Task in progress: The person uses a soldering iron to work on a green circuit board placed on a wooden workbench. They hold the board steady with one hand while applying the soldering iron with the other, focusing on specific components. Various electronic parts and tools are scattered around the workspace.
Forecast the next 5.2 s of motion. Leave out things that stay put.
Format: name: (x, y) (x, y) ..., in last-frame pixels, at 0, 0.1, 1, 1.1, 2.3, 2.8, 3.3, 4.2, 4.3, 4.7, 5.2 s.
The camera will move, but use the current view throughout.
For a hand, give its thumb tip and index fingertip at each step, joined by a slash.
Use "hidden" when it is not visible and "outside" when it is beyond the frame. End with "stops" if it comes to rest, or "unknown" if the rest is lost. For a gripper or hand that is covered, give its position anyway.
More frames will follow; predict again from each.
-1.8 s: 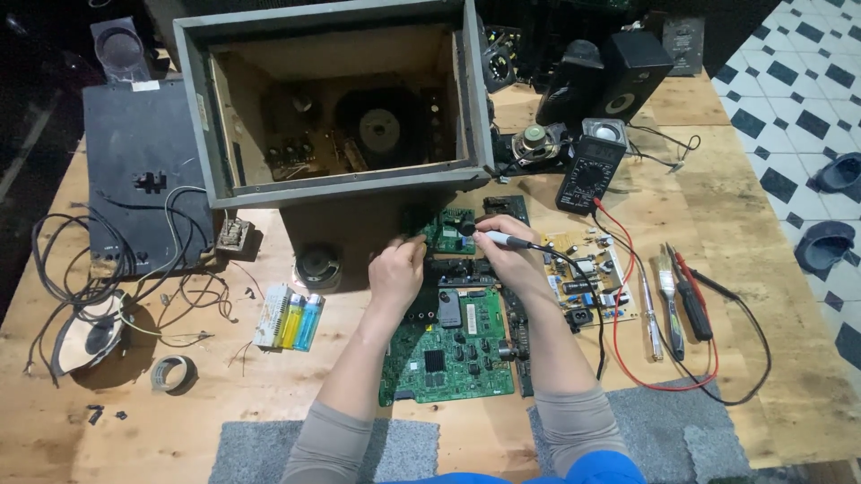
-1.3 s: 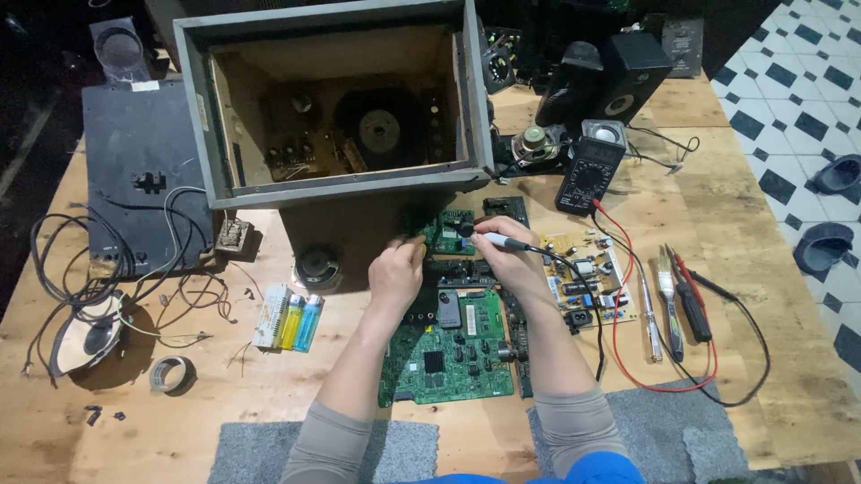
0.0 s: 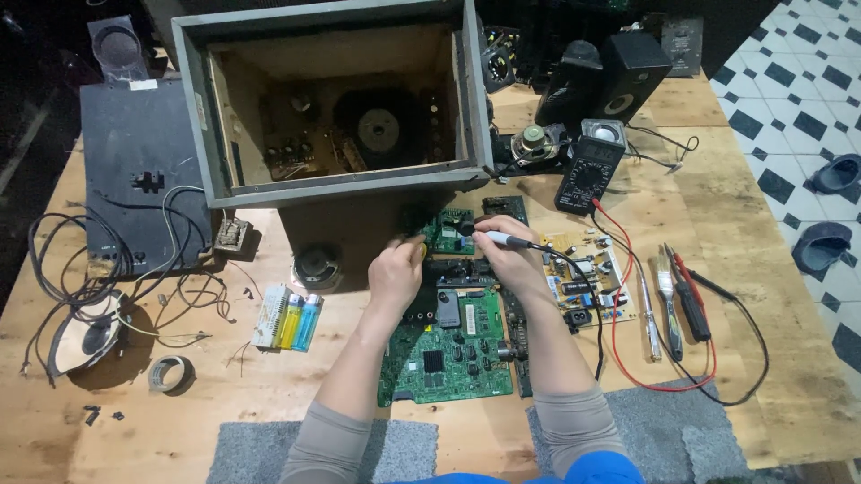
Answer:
left hand: (419, 250)/(425, 241) (420, 251)/(425, 241) (419, 249)/(421, 243) (420, 248)/(420, 245) (419, 246)/(417, 250) (426, 246)/(427, 243) (429, 240)/(434, 231) stops
right hand: (473, 234)/(473, 228) (474, 233)/(473, 228) (474, 235)/(474, 229) (474, 234)/(474, 228) (471, 235)/(470, 230) (480, 232)/(481, 226) stops

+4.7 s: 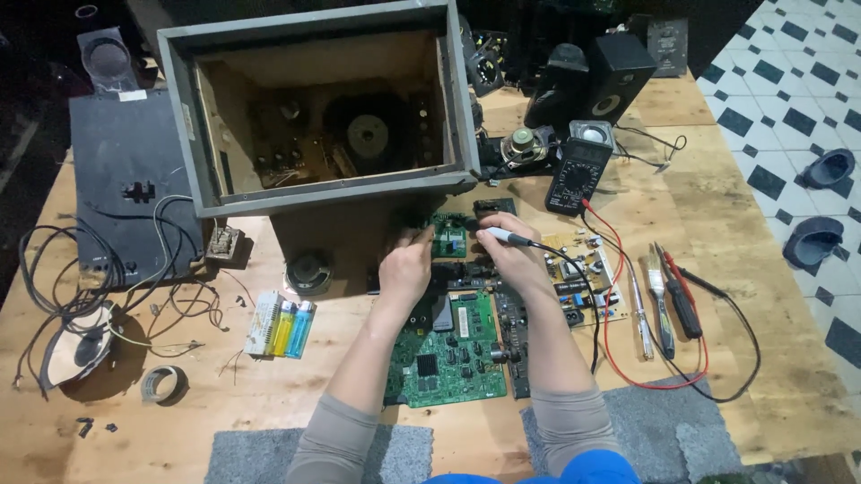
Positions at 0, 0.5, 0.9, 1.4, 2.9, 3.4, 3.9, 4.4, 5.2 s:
left hand: (428, 245)/(433, 226) (425, 245)/(429, 228) (425, 246)/(429, 231) (422, 241)/(416, 248) (425, 245)/(430, 233) stops

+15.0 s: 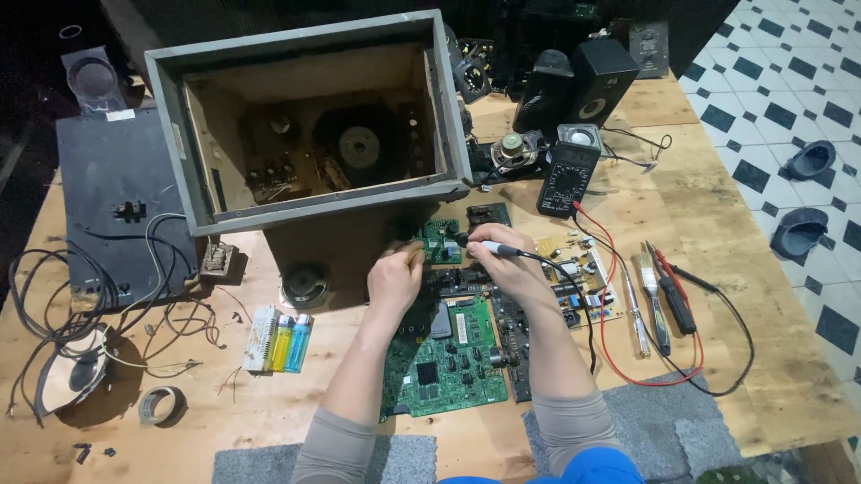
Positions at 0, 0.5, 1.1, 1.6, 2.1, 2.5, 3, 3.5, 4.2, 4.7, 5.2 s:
left hand: (421, 257)/(423, 247) (421, 258)/(423, 248) (422, 258)/(424, 248) (422, 257)/(424, 247) (421, 255)/(424, 247) (421, 256)/(424, 248) (421, 257)/(424, 249) (421, 258)/(423, 249) (419, 255)/(421, 247) (418, 253)/(409, 259) (416, 256)/(415, 247)

